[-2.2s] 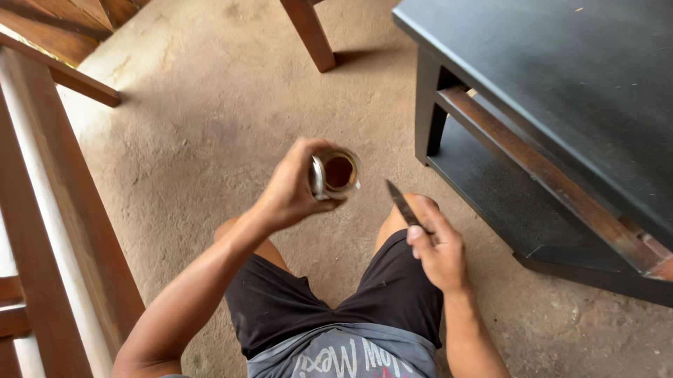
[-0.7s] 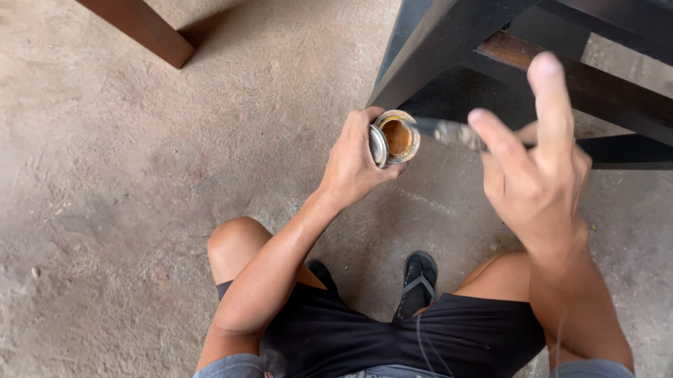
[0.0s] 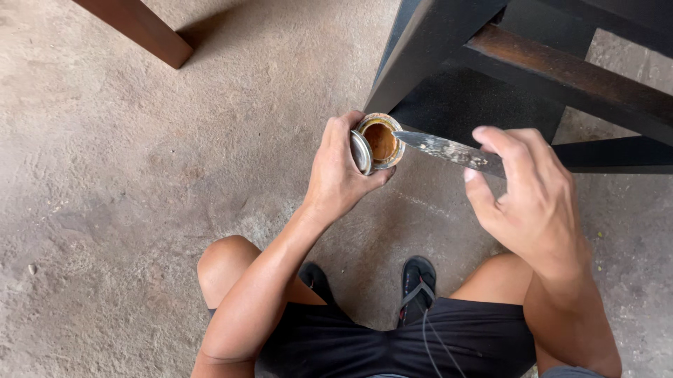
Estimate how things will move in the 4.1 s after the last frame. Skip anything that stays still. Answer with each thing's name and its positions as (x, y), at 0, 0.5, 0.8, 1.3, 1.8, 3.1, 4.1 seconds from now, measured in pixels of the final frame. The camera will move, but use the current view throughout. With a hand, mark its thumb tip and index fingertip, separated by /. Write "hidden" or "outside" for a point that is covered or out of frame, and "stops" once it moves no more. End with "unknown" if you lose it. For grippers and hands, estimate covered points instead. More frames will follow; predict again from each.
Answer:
small yellow can of wood filler: (380, 141) (367, 129) (371, 136) (374, 137) (376, 134) (369, 120) (371, 121)
round metal can lid: (360, 152) (347, 136) (353, 143) (356, 141) (357, 140) (346, 133) (349, 134)
small metal knife: (463, 155) (444, 147) (420, 148) (410, 141) (411, 146) outside outside
left hand: (389, 168)/(362, 115) (369, 157)/(357, 100) (372, 163)/(367, 106) (372, 164)/(370, 109) (376, 163)/(370, 105) (383, 155)/(348, 90) (386, 156)/(352, 93)
right hand: (467, 170)/(479, 133) (458, 171)/(469, 147) (439, 167)/(439, 148) (430, 160)/(421, 138) (428, 161)/(427, 144) (569, 30)/(528, 3) (575, 36)/outside

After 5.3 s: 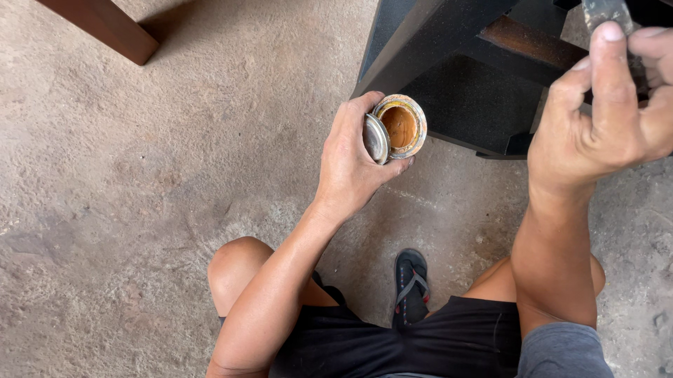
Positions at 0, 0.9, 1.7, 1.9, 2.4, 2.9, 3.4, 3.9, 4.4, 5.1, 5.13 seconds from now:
small yellow can of wood filler: (400, 126) (399, 130) (400, 128) (399, 128) (399, 129) (395, 124) (388, 137) (362, 157) (327, 204) stops
round metal can lid: (375, 139) (375, 142) (378, 140) (377, 141) (377, 141) (372, 136) (363, 138) (351, 156) (330, 205) stops
small metal knife: (609, 17) (632, 27) (624, 16) (604, 24) (600, 17) (547, 51) (446, 136) (365, 183) (394, 177) (403, 185) (403, 183)
left hand: (412, 162)/(383, 97) (410, 165)/(383, 101) (413, 162)/(384, 98) (412, 164)/(385, 99) (410, 162)/(382, 99) (405, 158)/(376, 96) (389, 171)/(380, 107) (348, 180)/(364, 139) (310, 219)/(341, 198) (312, 214)/(342, 188) (312, 215)/(343, 188)
right hand: (607, 66)/(603, 26) (616, 54)/(626, 20) (619, 50)/(621, 19) (603, 67)/(599, 34) (622, 69)/(613, 24) (564, 87)/(561, 62) (448, 153)/(451, 141) (373, 191)/(377, 183) (389, 191)/(392, 186) (397, 200)/(404, 193) (397, 199)/(404, 191)

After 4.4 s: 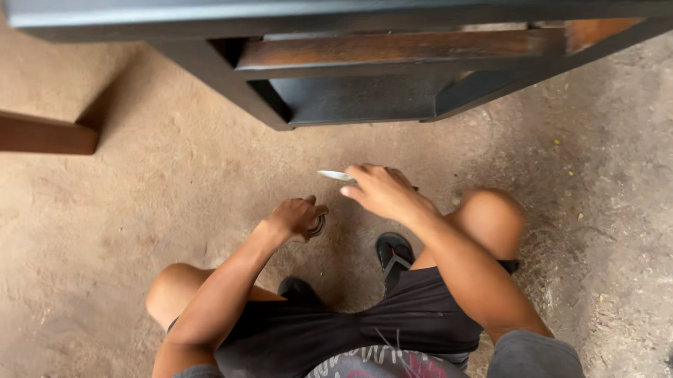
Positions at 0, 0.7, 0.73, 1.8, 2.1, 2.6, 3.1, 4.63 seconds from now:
small yellow can of wood filler: (314, 223) (312, 222) (311, 220) (313, 197) (306, 185) (295, 147) (302, 157) (341, 146)
round metal can lid: (318, 223) (314, 220) (314, 219) (314, 196) (306, 184) (290, 147) (300, 157) (341, 145)
small metal knife: (343, 176) (355, 178) (354, 178) (403, 147) (478, 43) (415, 1) hidden hidden
black wooden side table: (373, 53) (373, 53) (373, 53) (373, 53) (373, 53) (373, 53) outside (397, 85)
left hand: (304, 243)/(325, 211) (301, 238)/(319, 204) (301, 239)/(319, 203) (307, 218)/(317, 176) (301, 207)/(311, 162) (309, 171)/(274, 101) (316, 178)/(289, 129) (336, 158)/(324, 118)
right hand: (342, 191)/(346, 184) (354, 195)/(362, 184) (354, 194)/(362, 183) (381, 145)/(399, 137) (446, 18)/outside (413, 9)/outside (448, 18)/outside (456, 84)/(478, 55)

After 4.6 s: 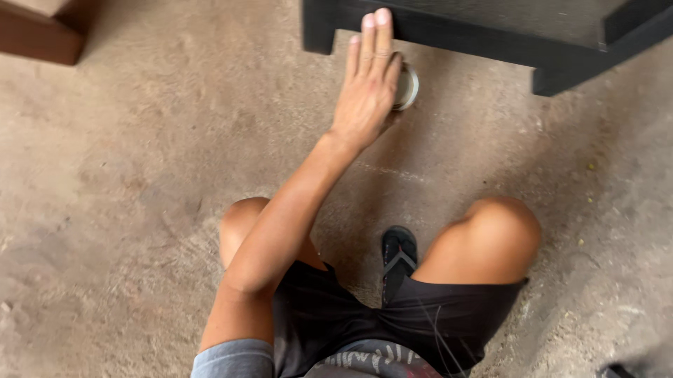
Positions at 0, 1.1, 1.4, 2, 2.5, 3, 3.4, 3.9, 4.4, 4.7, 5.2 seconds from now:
small yellow can of wood filler: (403, 87) (374, 69) (367, 58) (359, 64) (361, 55) (407, 96) (525, 134) (598, 47) outside outside hidden
round metal can lid: (404, 86) (374, 67) (367, 56) (359, 64) (359, 57) (405, 96) (515, 137) (586, 53) outside outside hidden
black wooden side table: (484, 26) outside outside outside outside stops
left hand: (391, 101)/(395, 49) (371, 94)/(369, 37) (371, 89)/(361, 25) (359, 91)/(349, 35) (369, 87)/(350, 29) (424, 122)/(393, 64) (559, 162)/(485, 91) (659, 81)/(528, 3) outside outside unknown

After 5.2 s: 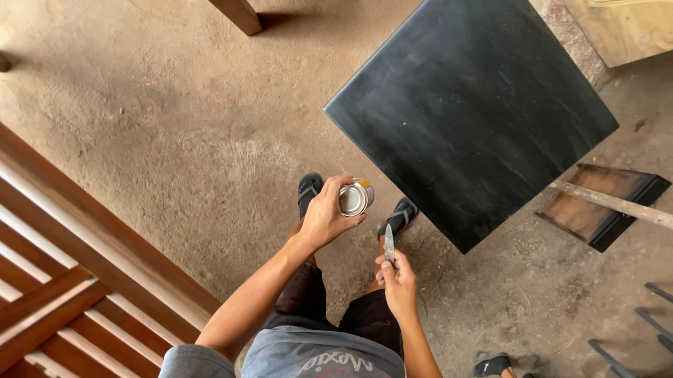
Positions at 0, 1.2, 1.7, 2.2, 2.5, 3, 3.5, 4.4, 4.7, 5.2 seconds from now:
small yellow can of wood filler: (356, 196) (304, 180) (302, 165) (302, 151) (298, 147) (300, 149) (299, 148) (296, 152) (295, 147) (287, 150)
round metal can lid: (351, 200) (301, 186) (303, 171) (303, 156) (300, 152) (302, 155) (284, 165) (288, 173) (297, 167) (292, 168)
small metal knife: (389, 250) (395, 211) (379, 170) (382, 158) (398, 146) (376, 140) (326, 152) (304, 146) (282, 148) (286, 142)
left hand: (362, 213)/(350, 175) (321, 194)/(286, 165) (318, 175)/(285, 156) (321, 160)/(287, 144) (319, 153)/(282, 142) (320, 155)/(283, 148) (295, 154)/(271, 161) (302, 164)/(275, 166) (316, 157)/(280, 160) (310, 158)/(272, 161)
right hand: (385, 261)/(383, 250) (390, 224)/(391, 210) (377, 182)/(379, 165) (382, 171)/(382, 152) (404, 159)/(401, 142) (384, 149)/(381, 134) (344, 153)/(328, 149) (316, 149)/(306, 139) (294, 143)/(283, 141) (297, 136)/(288, 135)

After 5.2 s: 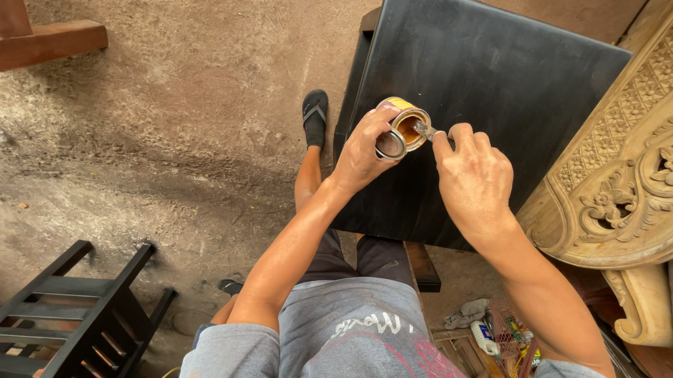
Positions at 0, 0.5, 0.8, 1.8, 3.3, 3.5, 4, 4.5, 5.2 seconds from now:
small yellow can of wood filler: (407, 125) (403, 119) (402, 121) (366, 145) (391, 123) stops
round metal can lid: (389, 144) (383, 139) (383, 140) (367, 154) (391, 131) stops
small metal knife: (429, 132) (468, 164) (468, 152) (459, 77) (457, 74) (464, 68) (452, 73) (458, 69) (451, 73)
left hand: (407, 148)/(390, 125) (405, 147)/(382, 120) (396, 151)/(385, 112) (377, 160)/(380, 130) (397, 138)/(404, 105) stops
right hand: (452, 149)/(444, 134) (474, 174)/(480, 155) (467, 164)/(476, 150) (462, 96)/(466, 78) (456, 90)/(459, 70) (458, 91)/(464, 69) (453, 94)/(456, 72) stops

